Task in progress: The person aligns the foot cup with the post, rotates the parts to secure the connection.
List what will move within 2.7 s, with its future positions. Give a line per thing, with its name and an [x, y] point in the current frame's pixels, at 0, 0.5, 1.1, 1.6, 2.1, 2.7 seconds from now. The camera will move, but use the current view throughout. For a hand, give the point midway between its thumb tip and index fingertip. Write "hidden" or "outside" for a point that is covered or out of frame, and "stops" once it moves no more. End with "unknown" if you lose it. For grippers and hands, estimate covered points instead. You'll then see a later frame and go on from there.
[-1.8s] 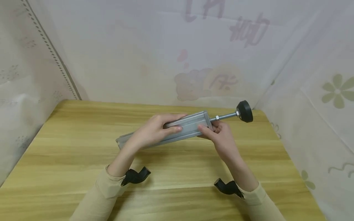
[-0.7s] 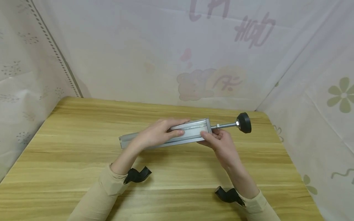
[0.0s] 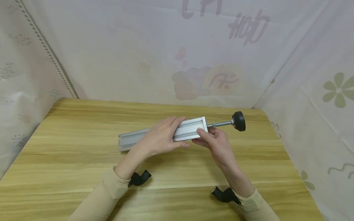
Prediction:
silver aluminum post: [164, 134] [164, 134] [161, 136] [158, 137] [157, 138] [156, 139]
black foot cup with threaded stem: [235, 122] [235, 122] [231, 124] [227, 128] [225, 132] [223, 136]
left hand: [184, 131] [182, 134] [177, 135] [175, 138] [174, 139] [173, 142]
right hand: [192, 128] [193, 129] [191, 133] [190, 137] [193, 146] [222, 136]

